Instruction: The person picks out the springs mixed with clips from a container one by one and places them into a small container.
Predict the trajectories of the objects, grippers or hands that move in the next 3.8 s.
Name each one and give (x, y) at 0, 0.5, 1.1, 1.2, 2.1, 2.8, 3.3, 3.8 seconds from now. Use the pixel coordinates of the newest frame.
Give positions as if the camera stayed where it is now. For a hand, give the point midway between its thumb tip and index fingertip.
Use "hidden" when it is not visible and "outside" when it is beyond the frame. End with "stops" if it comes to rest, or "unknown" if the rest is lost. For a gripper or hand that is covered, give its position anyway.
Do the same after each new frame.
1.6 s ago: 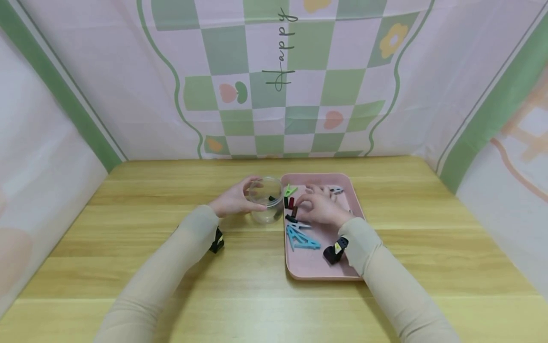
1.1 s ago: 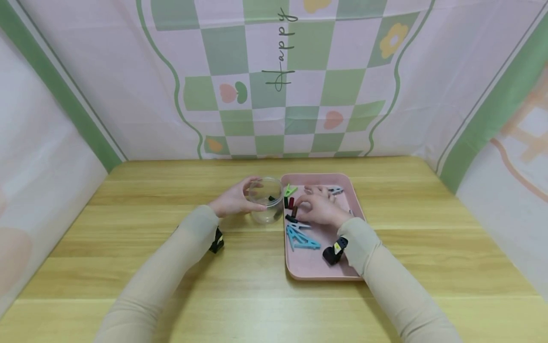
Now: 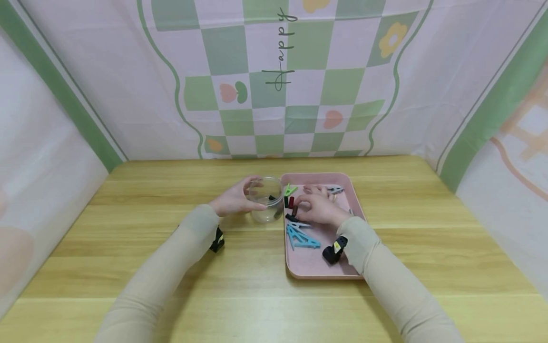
brown spring: (295, 212) (295, 211) (295, 210) (295, 209) (296, 199) (295, 192) (295, 189) (296, 187)
right hand: (307, 213) (308, 213) (308, 212) (308, 211) (309, 201) (308, 194) (309, 190) (309, 188)

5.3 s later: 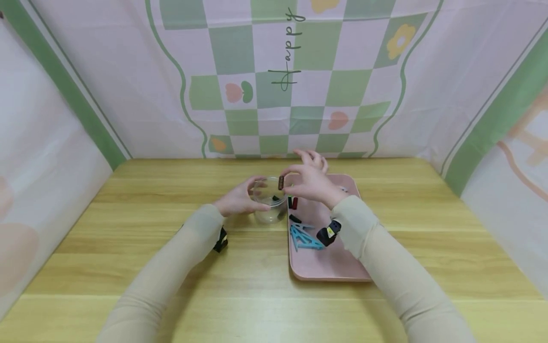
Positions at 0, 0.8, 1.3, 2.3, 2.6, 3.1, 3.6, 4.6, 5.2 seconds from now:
right hand: (295, 184) (290, 186) (292, 186) (301, 184) (305, 183) (311, 188) (317, 196) (311, 202) (310, 203)

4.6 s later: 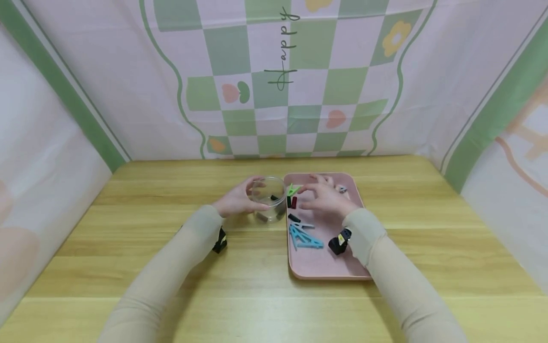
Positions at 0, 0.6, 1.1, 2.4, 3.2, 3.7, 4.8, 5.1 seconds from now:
red spring: (294, 202) (294, 202) (294, 202) (294, 202) (294, 203) (297, 201) (299, 193) (300, 190)

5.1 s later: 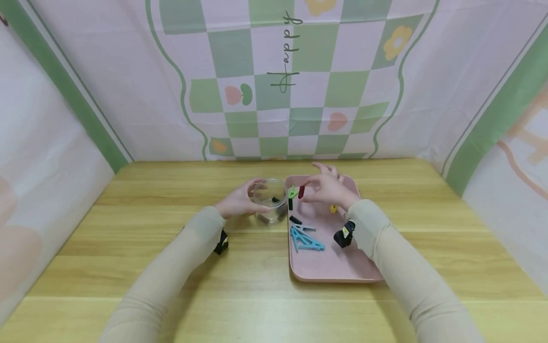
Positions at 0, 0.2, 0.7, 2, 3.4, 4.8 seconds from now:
red spring: (301, 191) (302, 191) (302, 186) (283, 182) (275, 184) hidden
right hand: (313, 195) (314, 193) (314, 188) (295, 184) (287, 186) (292, 184)

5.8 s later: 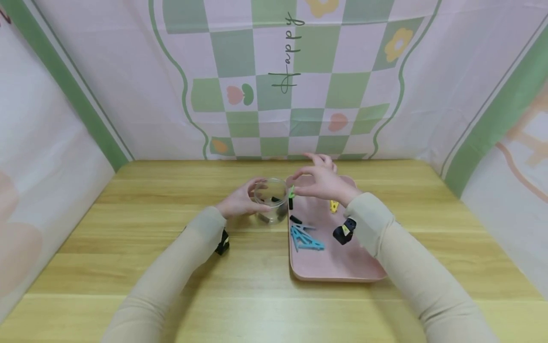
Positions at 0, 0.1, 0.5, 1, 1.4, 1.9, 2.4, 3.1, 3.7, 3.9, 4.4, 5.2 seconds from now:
right hand: (306, 185) (306, 185) (310, 187) (312, 192) (311, 199) (309, 202) stops

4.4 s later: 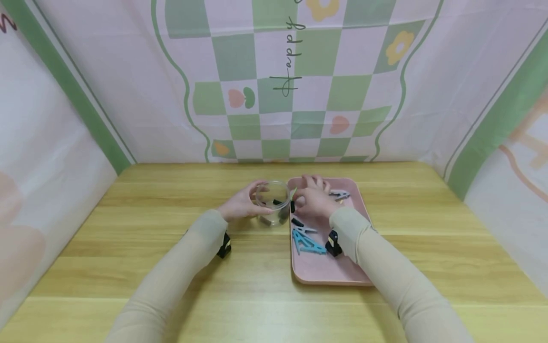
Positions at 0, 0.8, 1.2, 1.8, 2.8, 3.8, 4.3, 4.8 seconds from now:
dark green spring: (293, 207) (294, 205) (295, 204) (296, 200) (302, 197) (299, 196) (290, 194) (283, 191)
right hand: (306, 209) (308, 207) (307, 206) (310, 202) (315, 199) (312, 197) (303, 194) (296, 194)

